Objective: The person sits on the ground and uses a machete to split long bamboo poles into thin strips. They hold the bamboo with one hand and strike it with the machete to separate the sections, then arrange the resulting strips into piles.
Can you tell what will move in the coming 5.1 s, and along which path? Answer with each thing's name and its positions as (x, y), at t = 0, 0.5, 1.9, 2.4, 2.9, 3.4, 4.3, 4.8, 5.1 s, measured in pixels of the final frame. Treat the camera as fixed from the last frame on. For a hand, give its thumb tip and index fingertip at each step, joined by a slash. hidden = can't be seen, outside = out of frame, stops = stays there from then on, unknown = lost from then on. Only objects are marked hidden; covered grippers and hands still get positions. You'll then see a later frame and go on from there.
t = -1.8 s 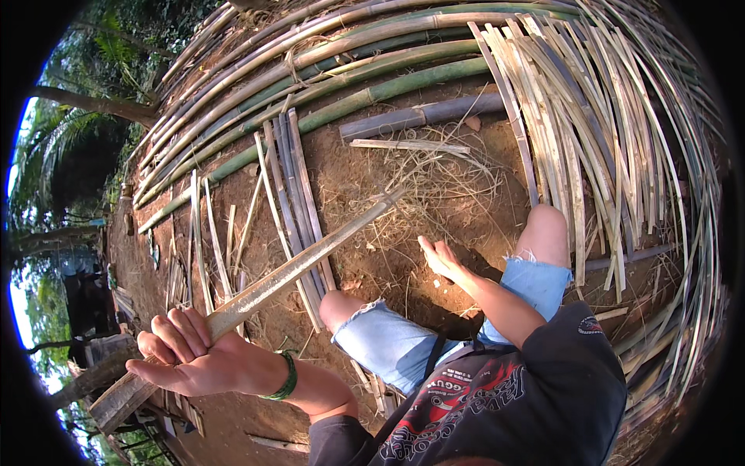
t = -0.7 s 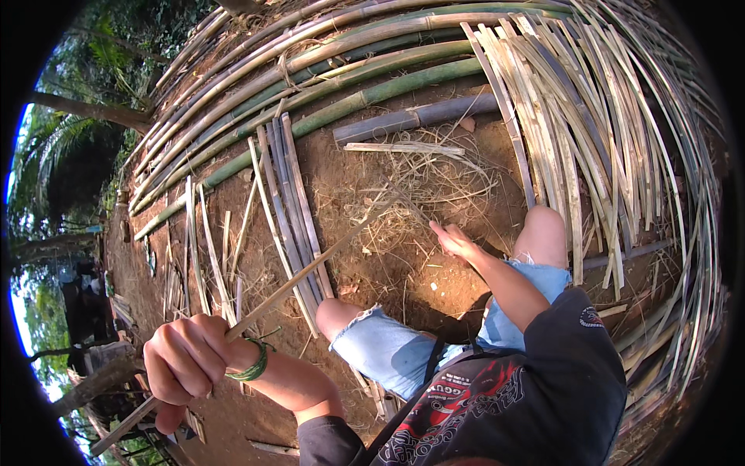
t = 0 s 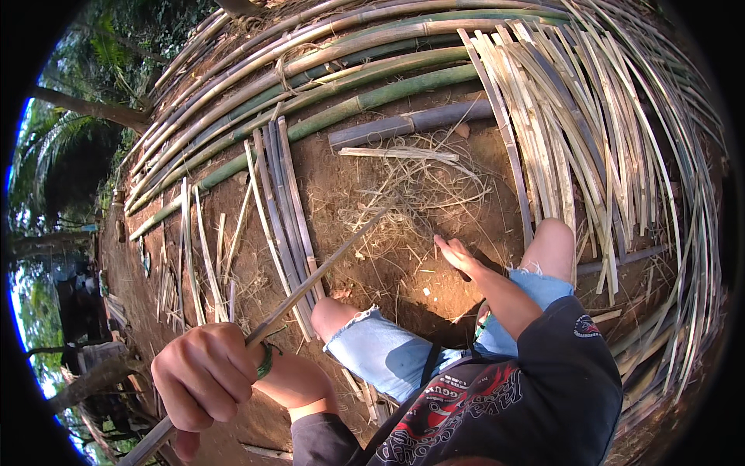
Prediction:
machete: (424, 227) (391, 235) (425, 219) (430, 241) (403, 236) (391, 237) stops
gray-backed bamboo slat: (297, 297) (268, 306) (270, 254) (285, 216) stops
wide purplish-brown bamboo slat: hidden hidden hidden hidden hidden hidden (573, 170) (510, 167) (403, 197)
left hand: (192, 459)/(200, 402) (156, 434)/(185, 394) (268, 324)/(275, 317) (271, 298)/(281, 295) (382, 260)/(405, 258) (394, 265)/(386, 267) (387, 262)/(377, 262) (397, 259)/(386, 261) (392, 259)/(387, 252)
right hand: (434, 237)/(448, 260) (418, 255)/(434, 275) (442, 226)/(455, 245) (429, 244)/(440, 254) (395, 253)/(395, 261) (559, 236)/(569, 228) (589, 245)/(583, 250) (536, 268)/(530, 270) (421, 232)/(416, 236)

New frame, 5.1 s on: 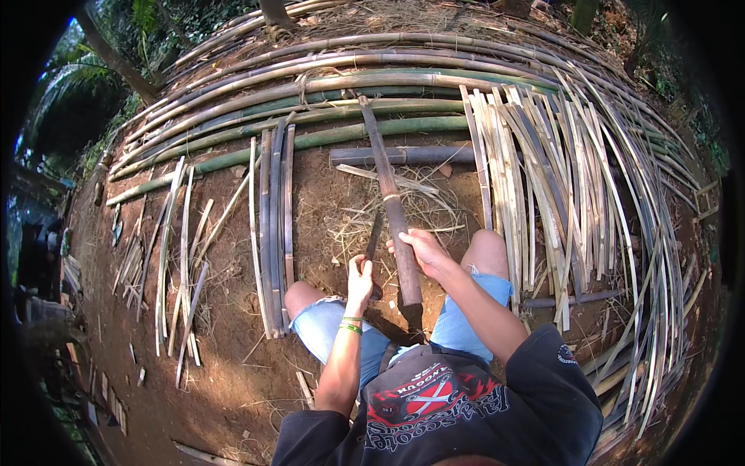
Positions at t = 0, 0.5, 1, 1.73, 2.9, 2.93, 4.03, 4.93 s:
machete: (372, 241) (386, 263) (400, 284) (397, 258) (418, 267) stops
wide purplish-brown bamboo slat: (392, 204) (372, 202) (377, 200) (383, 185) (470, 194) (472, 194) (465, 177) (465, 177)
dark narrow bamboo slat: hidden hidden hidden hidden hidden hidden (506, 196) (524, 182)
left hand: (369, 263)/(365, 258) (376, 267)/(381, 275) (381, 266)/(388, 272) (396, 280)/(380, 283) (477, 282)/(472, 280) (478, 284)/(474, 282) (448, 283)/(443, 281) (406, 251)/(403, 247)
right hand: (402, 236)/(397, 239) (390, 249)/(387, 257) (390, 272)/(383, 276) (411, 288)/(413, 287) (499, 282)/(510, 275) (500, 281)/(511, 275) (507, 263)/(513, 262) (527, 238)/(531, 234)

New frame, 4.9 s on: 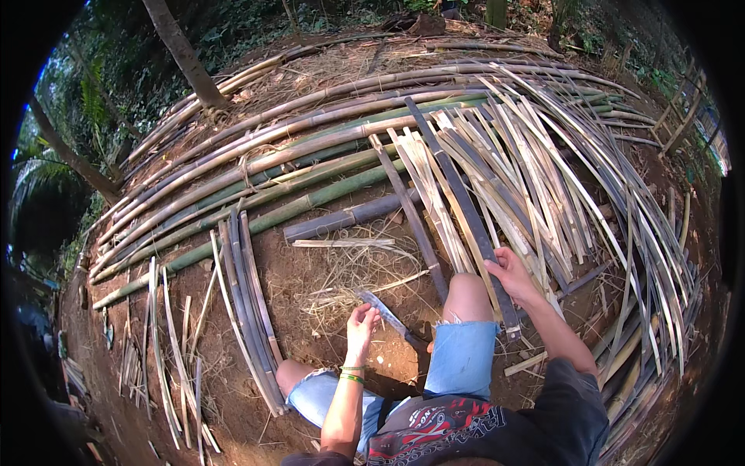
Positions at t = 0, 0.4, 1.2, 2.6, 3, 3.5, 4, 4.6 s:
machete: (392, 320) (392, 320) (391, 314) (299, 298) (244, 298) (297, 280) (291, 277) (301, 258)
dark narrow bamboo slat: (468, 210) (340, 248) (238, 379) (172, 340) (192, 321) (187, 306) (152, 311) (159, 273)
left hand: (373, 309)/(371, 305) (330, 338)/(322, 325) (244, 447)/(228, 416) (73, 393)/(83, 356) (72, 405)/(104, 366) (65, 387)/(101, 354) (59, 358)/(102, 323) (39, 157)/(89, 179)
right hand: (486, 263)/(489, 258) (346, 280)/(351, 275) (402, 340)/(412, 326) (329, 333)/(340, 346) (301, 338)/(319, 351) (323, 308)/(335, 331) (324, 299)/(337, 322) (322, 273)/(329, 297)

